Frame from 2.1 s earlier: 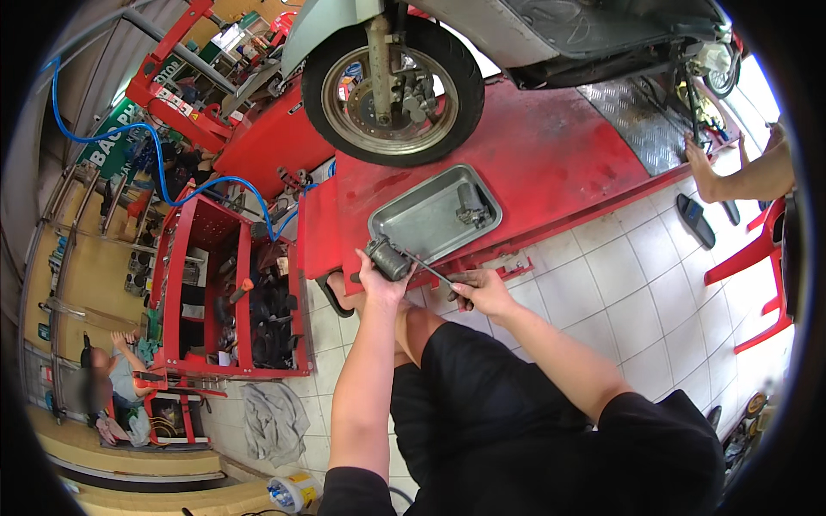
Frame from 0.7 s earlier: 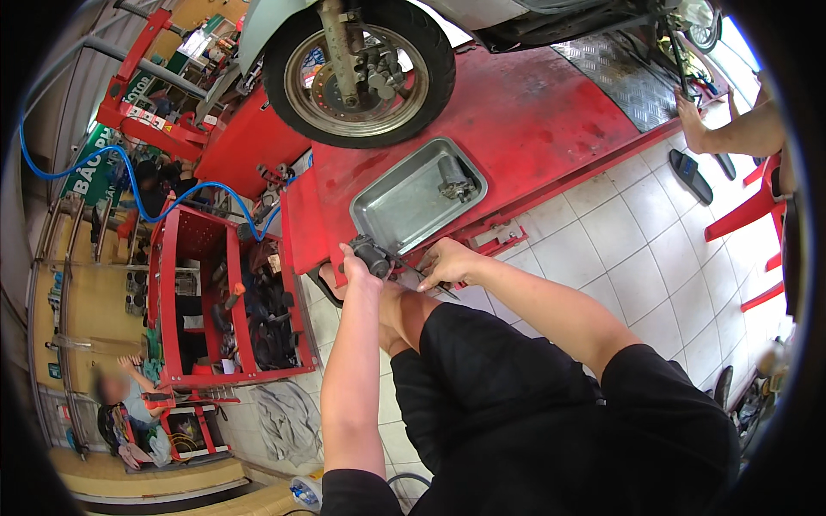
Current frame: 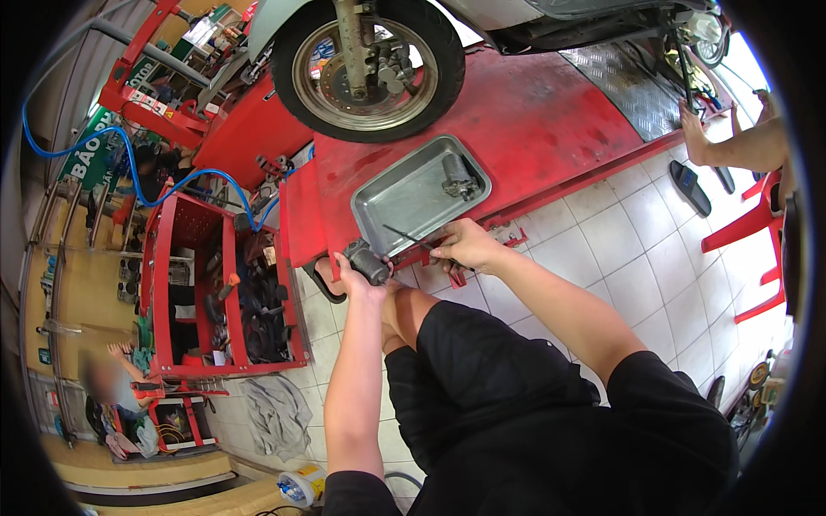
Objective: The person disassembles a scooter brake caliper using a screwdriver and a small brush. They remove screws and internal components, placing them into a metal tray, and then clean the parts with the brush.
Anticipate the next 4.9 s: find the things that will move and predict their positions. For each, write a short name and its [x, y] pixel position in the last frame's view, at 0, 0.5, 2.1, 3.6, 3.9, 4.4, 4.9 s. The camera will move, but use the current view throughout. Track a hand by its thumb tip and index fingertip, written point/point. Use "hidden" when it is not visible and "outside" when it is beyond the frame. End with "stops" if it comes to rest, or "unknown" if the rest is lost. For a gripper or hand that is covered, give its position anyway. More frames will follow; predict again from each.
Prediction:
grey cylindrical metal motor part: [366, 263] [373, 243] [386, 246] [385, 237] [387, 240] stops
long black screwdriver shaft: [419, 243] [444, 242] [422, 266] [415, 267] [420, 266] [417, 274] [417, 278]
left hand: [332, 254]/[365, 245] [339, 241]/[362, 223] [346, 221]/[373, 224] [359, 212]/[376, 217] [363, 213]/[379, 222] [362, 216]/[379, 227] [363, 216]/[379, 228]
right hand: [435, 253]/[430, 244] [456, 255]/[453, 241] [437, 275]/[434, 268] [431, 291]/[429, 267] [422, 285]/[424, 281] [421, 284]/[418, 282] [424, 288]/[413, 286]

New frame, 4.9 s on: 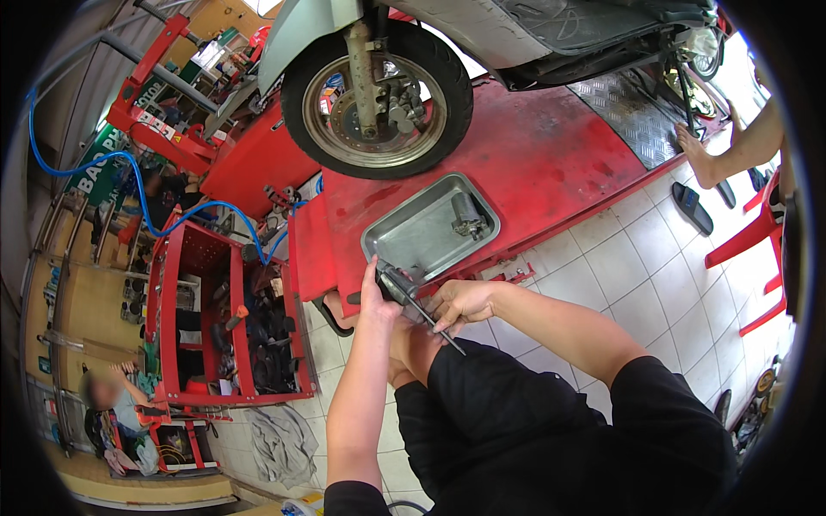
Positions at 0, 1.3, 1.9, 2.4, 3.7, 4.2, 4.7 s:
right hand: [434, 327]/[423, 324] [427, 316]/[420, 316] [418, 309]/[414, 316] [417, 324]/[408, 318] [426, 316]/[422, 315] [427, 322]/[428, 316] [420, 321]/[424, 316]

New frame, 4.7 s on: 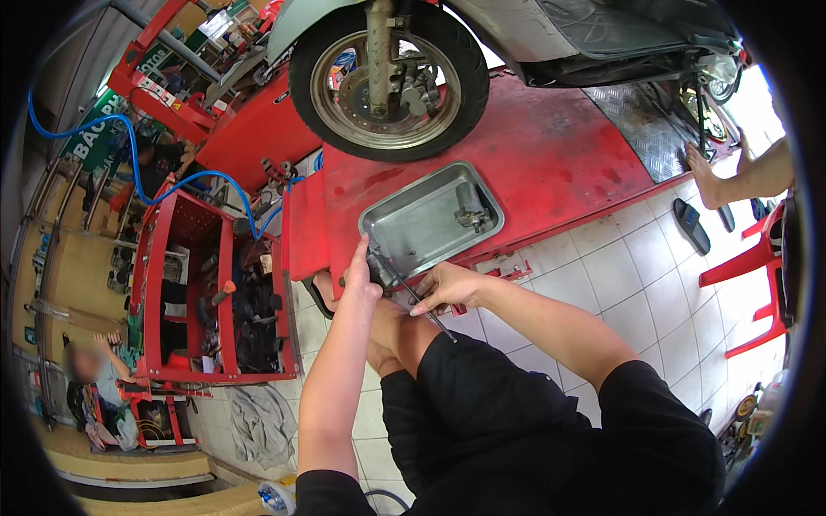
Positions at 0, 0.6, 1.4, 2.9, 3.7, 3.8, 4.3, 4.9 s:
grey cylindrical metal motor part: [379, 270] [370, 270] [429, 318] [430, 318] [403, 311] [396, 307] [356, 340] [390, 315]
long black screwdriver shaft: [414, 295] [433, 291] [438, 252] [433, 249] [576, 268] [581, 257] [558, 243] [652, 245]
left hand: [366, 233]/[375, 242] [347, 238]/[348, 249] [392, 298]/[422, 294] [394, 299]/[421, 293] [360, 300]/[395, 291] [348, 298]/[387, 285] [288, 344]/[337, 308] [314, 302]/[373, 276]
right hand: [416, 310]/[418, 305] [427, 295]/[434, 301] [457, 250]/[455, 244] [453, 254]/[452, 247] [582, 286]/[577, 284] [586, 276]/[580, 273] [565, 266]/[560, 252] [652, 277]/[648, 261]

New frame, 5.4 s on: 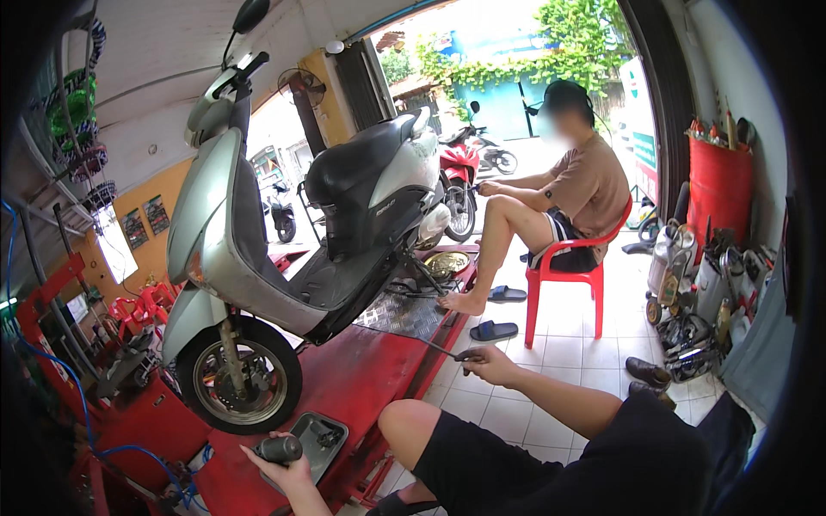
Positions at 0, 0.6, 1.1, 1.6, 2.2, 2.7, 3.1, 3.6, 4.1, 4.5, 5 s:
grey cylindrical metal motor part: [277, 450] [297, 466] [306, 459] [274, 445] [282, 450] [270, 448] [282, 453] [277, 451] [278, 459] [293, 458] [295, 458]
long black screwdriver shaft: [447, 352] [317, 426] [312, 411] [287, 402] [306, 427] [294, 431] [303, 426] [306, 413] [299, 390] [303, 385] [303, 400]
left hand: [243, 444]/[266, 437] [265, 461]/[284, 454] [271, 452]/[290, 447] [241, 431]/[262, 433] [252, 445]/[270, 444] [273, 436]/[262, 442] [258, 442]/[275, 443] [256, 449]/[268, 445] [261, 459]/[273, 440] [265, 457]/[285, 443] [280, 439]/[293, 444]
right hand: [464, 366]/[459, 360] [325, 432]/[323, 427] [310, 415]/[303, 414] [306, 407]/[297, 403] [318, 430]/[316, 432] [309, 434]/[302, 430] [311, 425]/[301, 428] [303, 406]/[306, 415] [297, 395]/[302, 397] [303, 376]/[303, 386] [303, 392]/[304, 400]

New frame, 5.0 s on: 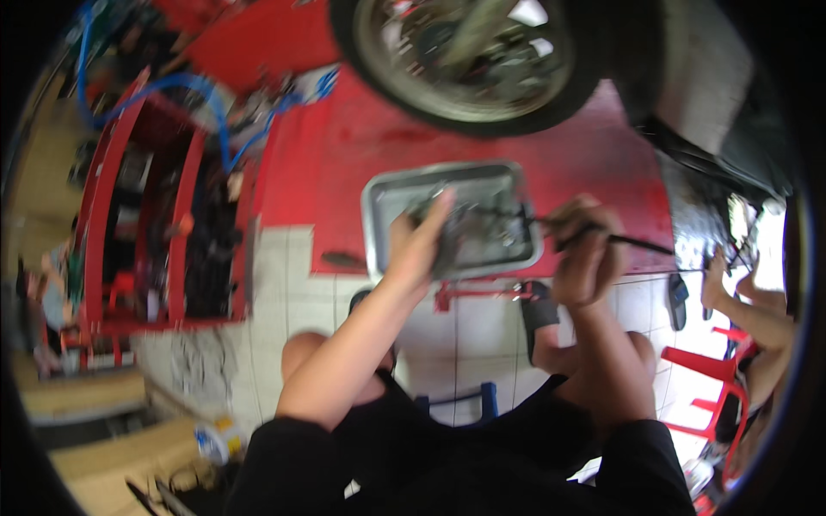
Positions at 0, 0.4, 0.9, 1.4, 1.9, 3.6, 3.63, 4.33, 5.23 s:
grey cylindrical metal motor part: [439, 235] [475, 211] [476, 202] [455, 229] [439, 236] [441, 244] [440, 244] [429, 240] [420, 239]
long black screwdriver shaft: [574, 230] [569, 220] [617, 192] [600, 200] [562, 222] [556, 204] [555, 205] [543, 215] [538, 217]
left hand: [449, 191]/[455, 203] [495, 204]/[476, 203] [492, 194]/[487, 201] [460, 188]/[475, 206] [419, 188]/[456, 205] [442, 196]/[461, 221] [441, 195]/[460, 220] [428, 191]/[448, 215] [422, 192]/[436, 215]
right hand: [597, 232]/[571, 222] [628, 207]/[590, 205] [671, 181]/[640, 179] [655, 188]/[624, 188] [612, 195]/[569, 227] [543, 195]/[541, 190] [543, 193]/[541, 189] [538, 206]/[526, 188] [521, 203]/[511, 191]

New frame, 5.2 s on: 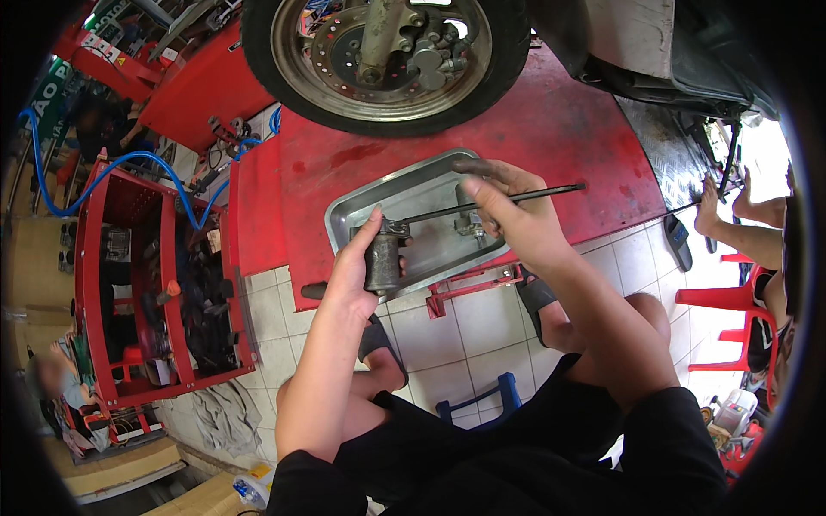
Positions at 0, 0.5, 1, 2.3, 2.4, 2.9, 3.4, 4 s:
grey cylindrical metal motor part: [383, 255] [348, 277] [317, 276] [339, 265] [343, 263] [374, 262] [390, 252] [374, 259]
long black screwdriver shaft: [490, 203] [453, 237] [429, 266] [456, 240] [469, 237] [493, 237] [505, 234] [497, 250]
left hand: [373, 209]/[395, 227] [336, 232]/[359, 248] [315, 241]/[322, 252] [312, 223]/[344, 227] [315, 220]/[354, 230] [357, 216]/[391, 231] [374, 206]/[401, 222] [372, 217]/[385, 229]
right hand: [467, 194]/[457, 183] [426, 227]/[410, 214] [395, 260]/[408, 262] [446, 211]/[438, 243] [469, 197]/[446, 236] [502, 199]/[469, 232] [506, 203]/[482, 229] [493, 233]/[459, 224]

